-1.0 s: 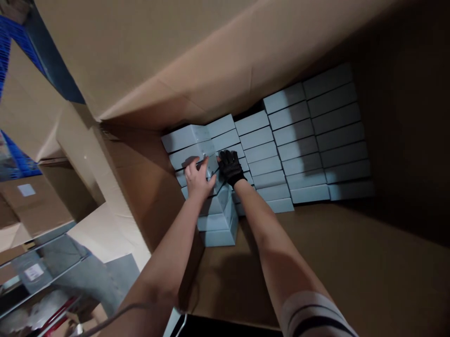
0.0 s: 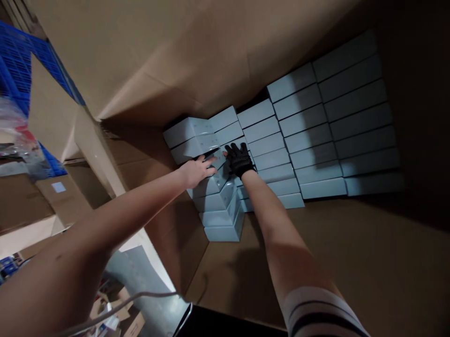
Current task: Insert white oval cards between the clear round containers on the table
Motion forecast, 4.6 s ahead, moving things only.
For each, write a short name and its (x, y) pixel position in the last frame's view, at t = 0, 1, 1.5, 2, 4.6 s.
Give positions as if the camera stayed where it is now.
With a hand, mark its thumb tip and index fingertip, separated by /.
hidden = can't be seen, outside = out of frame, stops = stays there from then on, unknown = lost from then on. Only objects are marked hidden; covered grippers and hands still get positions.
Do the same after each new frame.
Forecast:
small pale blue box: (199, 172) (198, 173) (199, 173) (205, 168) (205, 160)
small pale blue box: (205, 188) (205, 190) (203, 189) (208, 188) (209, 179)
left hand: (200, 181)/(216, 172) (215, 170)/(218, 169) (215, 167)/(216, 168) (226, 185)/(223, 179) (221, 215)/(230, 213)
right hand: (230, 162)/(223, 153) (230, 162)/(224, 153) (223, 171)/(222, 169) (226, 168)/(224, 165) (236, 195)/(233, 190)

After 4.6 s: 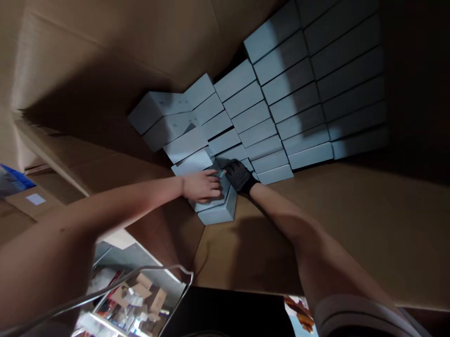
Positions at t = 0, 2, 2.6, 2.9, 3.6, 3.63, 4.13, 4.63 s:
small pale blue box: (207, 195) (200, 180) (200, 180) (200, 180) (206, 191) (207, 190) stops
small pale blue box: (216, 214) (205, 194) (205, 192) (209, 191) (215, 210) stops
left hand: (212, 200)/(222, 196) (225, 216)/(232, 202) (237, 208)/(241, 196) (237, 214)/(243, 205) (206, 189)/(199, 181) (206, 189)/(200, 181) (184, 163)/(172, 157) (188, 155)/(175, 148)
right hand: (226, 177)/(223, 172) (244, 179)/(243, 175) (273, 181)/(269, 163) (271, 178)/(267, 159) (224, 193)/(231, 185) (224, 195)/(231, 186) (222, 196)/(232, 182) (192, 150)/(199, 140)

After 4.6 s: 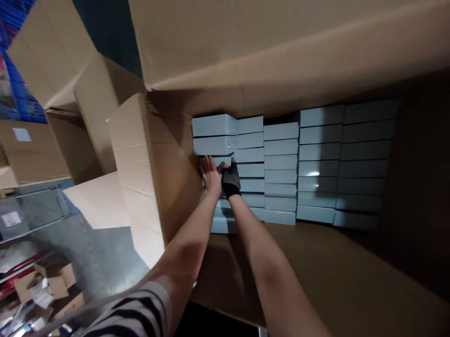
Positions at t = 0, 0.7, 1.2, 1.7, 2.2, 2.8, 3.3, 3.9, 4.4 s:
small pale blue box: (211, 125) (216, 124) (218, 124) (223, 125) (219, 126) (221, 133) (214, 130) (219, 131) (220, 137)
small pale blue box: (212, 145) (215, 143) (222, 147) (229, 151) (219, 149) (221, 155) (214, 149) (220, 145) (221, 151)
left hand: (218, 168)/(208, 156) (223, 125)/(223, 112) (210, 136)/(232, 116) (223, 136)/(245, 119) (228, 136)/(242, 115) (217, 133)/(210, 117) (220, 138)/(208, 124) (226, 143)/(218, 130) (229, 150)/(220, 138)
right hand: (224, 165)/(230, 159) (221, 144)/(234, 131) unknown

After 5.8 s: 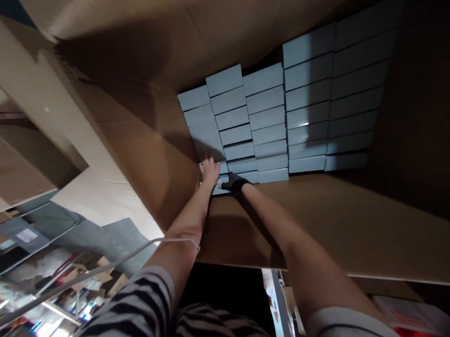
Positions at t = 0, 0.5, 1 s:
left hand: (218, 165)/(210, 155) (227, 171)/(224, 161) (229, 171)/(226, 160)
right hand: (220, 189)/(229, 174) (266, 204)/(262, 185) (289, 193)/(284, 172)

